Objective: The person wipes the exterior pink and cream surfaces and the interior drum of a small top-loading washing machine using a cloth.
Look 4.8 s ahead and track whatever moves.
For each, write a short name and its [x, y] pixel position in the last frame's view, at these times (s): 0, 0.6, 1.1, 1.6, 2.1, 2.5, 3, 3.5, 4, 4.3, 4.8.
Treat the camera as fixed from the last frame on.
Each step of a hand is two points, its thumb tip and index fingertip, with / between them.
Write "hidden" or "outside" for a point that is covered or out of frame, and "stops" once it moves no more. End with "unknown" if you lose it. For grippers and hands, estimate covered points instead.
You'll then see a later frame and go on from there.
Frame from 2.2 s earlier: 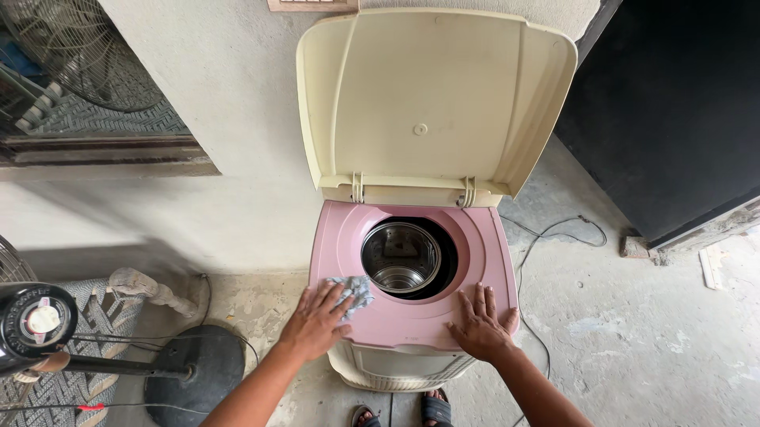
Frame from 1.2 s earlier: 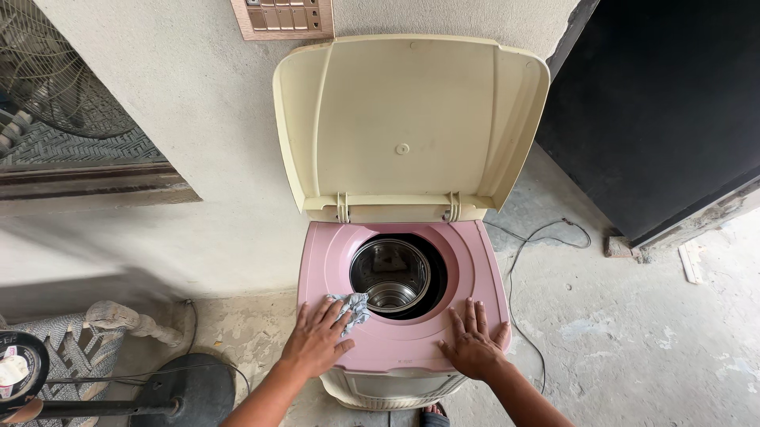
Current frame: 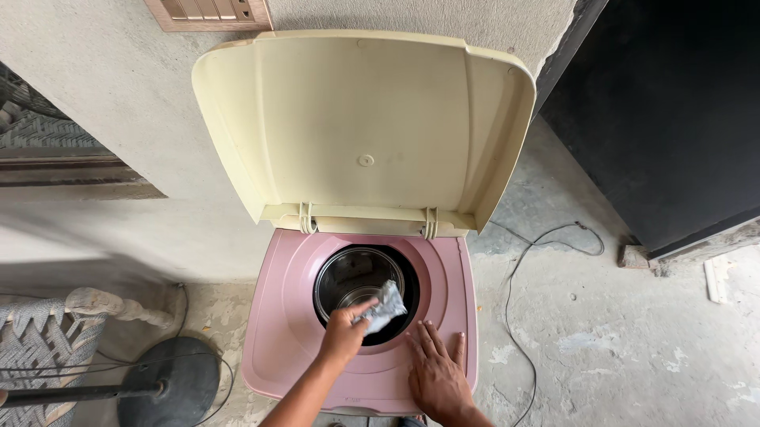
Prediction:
blue-grey cloth: [384, 307] [358, 317] [368, 326] [367, 321] [366, 316] [365, 312] [364, 287] [369, 292] [373, 297] [358, 289] [334, 276]
left hand: [367, 325]/[377, 306] [339, 321]/[361, 320] [342, 332]/[364, 331] [337, 315]/[341, 318] [342, 314]/[346, 316] [348, 309]/[358, 313] [348, 292]/[363, 290] [359, 346]/[366, 348] [373, 288]/[379, 286] [392, 324]/[398, 326] [342, 303]/[343, 293]
right hand: [415, 368]/[412, 332] [372, 340]/[376, 317] [357, 341]/[363, 338] [357, 337]/[370, 324] [357, 341]/[362, 339] [354, 329]/[362, 333] [347, 325]/[361, 323] [350, 325]/[363, 329] [352, 324]/[362, 323] [351, 324]/[362, 343] [350, 324]/[356, 323]

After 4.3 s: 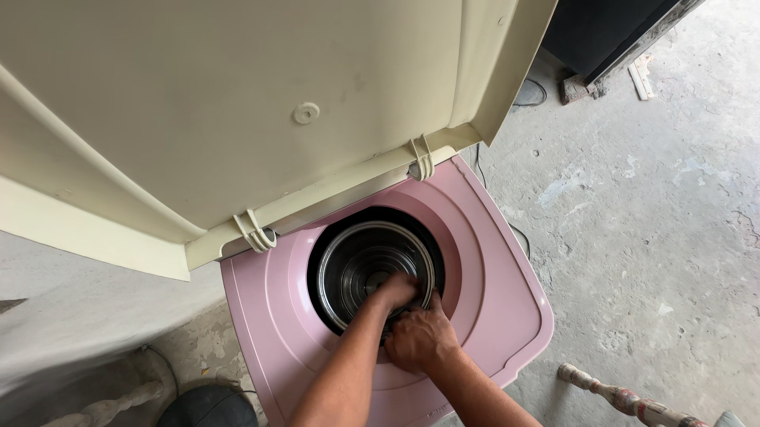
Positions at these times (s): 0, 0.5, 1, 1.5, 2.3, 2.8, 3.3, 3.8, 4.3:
blue-grey cloth: [359, 266] [325, 265] [381, 282] hidden hidden [402, 263] [387, 278] [393, 253] [392, 255]
left hand: [414, 284]/[420, 281] [350, 290]/[344, 277] [376, 275]/[386, 270] [378, 290]/[367, 271] [405, 315]/[410, 314] [394, 267]/[399, 258] [379, 284]/[381, 268] [388, 261]/[391, 248] [394, 269]/[395, 258]
right hand: [395, 337]/[413, 344] [391, 336]/[391, 323] [391, 337]/[392, 327] [389, 343]/[391, 329] [387, 352]/[400, 347] [393, 346]/[398, 339] [392, 349]/[390, 337] [392, 352]/[390, 335] [396, 353]/[393, 341]

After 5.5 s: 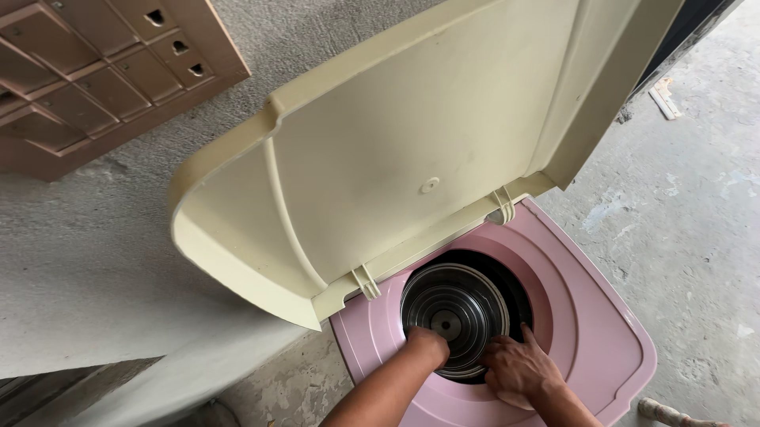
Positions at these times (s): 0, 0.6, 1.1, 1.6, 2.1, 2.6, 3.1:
right hand: [492, 374]/[485, 364] [481, 371]/[478, 364] [480, 364]/[485, 363] [448, 367]/[481, 354] [466, 359]/[474, 361] [467, 366]/[457, 341] [472, 376]/[459, 333]

